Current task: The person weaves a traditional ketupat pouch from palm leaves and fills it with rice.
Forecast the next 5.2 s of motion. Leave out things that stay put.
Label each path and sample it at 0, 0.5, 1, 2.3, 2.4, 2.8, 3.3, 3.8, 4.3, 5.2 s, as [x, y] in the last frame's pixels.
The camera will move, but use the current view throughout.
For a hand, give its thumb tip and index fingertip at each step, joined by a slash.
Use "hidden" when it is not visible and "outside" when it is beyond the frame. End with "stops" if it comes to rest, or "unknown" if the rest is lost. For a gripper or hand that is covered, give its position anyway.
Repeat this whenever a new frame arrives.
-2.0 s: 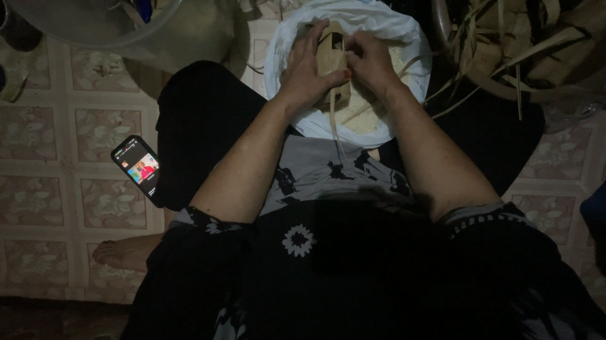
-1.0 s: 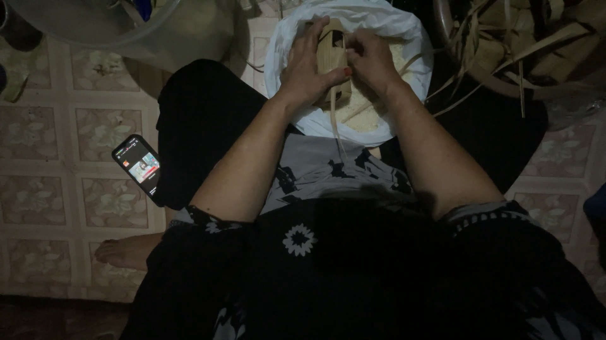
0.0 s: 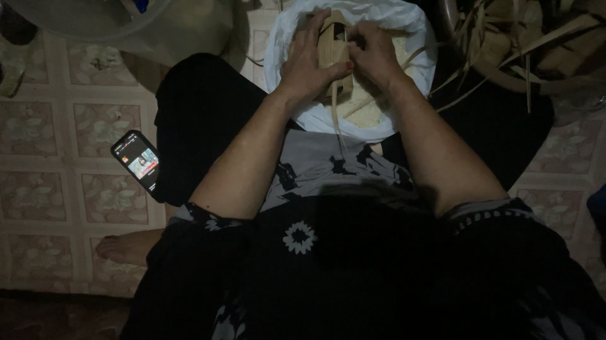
left hand: [348, 69]/[326, 12] [349, 68]/[326, 12] [351, 66]/[321, 15] [349, 67]/[325, 9] [345, 67]/[324, 12] [352, 58]/[326, 6] [352, 54]/[326, 2] stops
right hand: [353, 47]/[348, 37] [354, 46]/[347, 38] [353, 44]/[348, 36] [353, 48]/[349, 36] [352, 48]/[352, 39] [358, 38]/[355, 31] [355, 38]/[354, 21] [361, 35]/[365, 23] [357, 16]/[357, 10] [367, 54]/[361, 19]

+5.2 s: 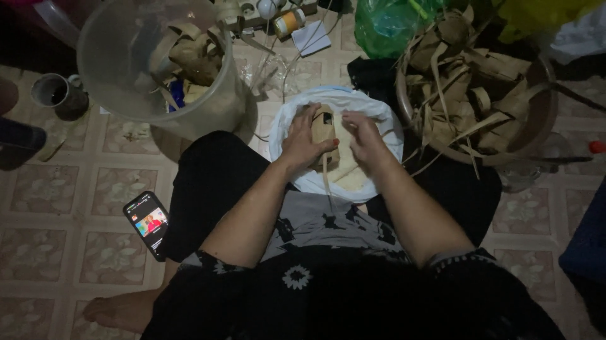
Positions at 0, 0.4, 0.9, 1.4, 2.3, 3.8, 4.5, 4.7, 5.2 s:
right hand: [352, 140]/[346, 116] [340, 117]/[338, 112] [345, 114]/[346, 110] [339, 133]/[341, 125] [340, 134]/[340, 127] [350, 136]/[342, 120] [332, 135]/[340, 122] [341, 122]/[340, 119] [349, 114]/[345, 103]

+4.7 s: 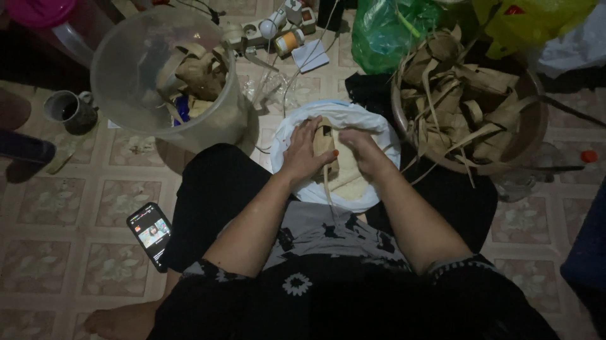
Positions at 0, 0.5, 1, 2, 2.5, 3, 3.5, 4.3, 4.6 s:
right hand: [339, 131]/[338, 128] [347, 123]/[343, 112] [333, 133]/[335, 125] [336, 134]/[336, 129] [338, 130]/[334, 128] [333, 139]/[333, 129] [335, 127]/[334, 126] [340, 127]/[337, 122] [335, 135]/[330, 125]

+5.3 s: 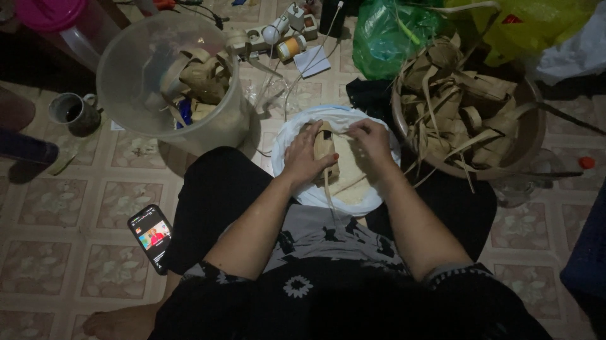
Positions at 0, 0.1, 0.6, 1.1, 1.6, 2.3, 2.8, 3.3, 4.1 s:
right hand: [349, 132]/[349, 128] [347, 140]/[348, 136] [343, 144]/[339, 141] [339, 144]/[336, 141] stops

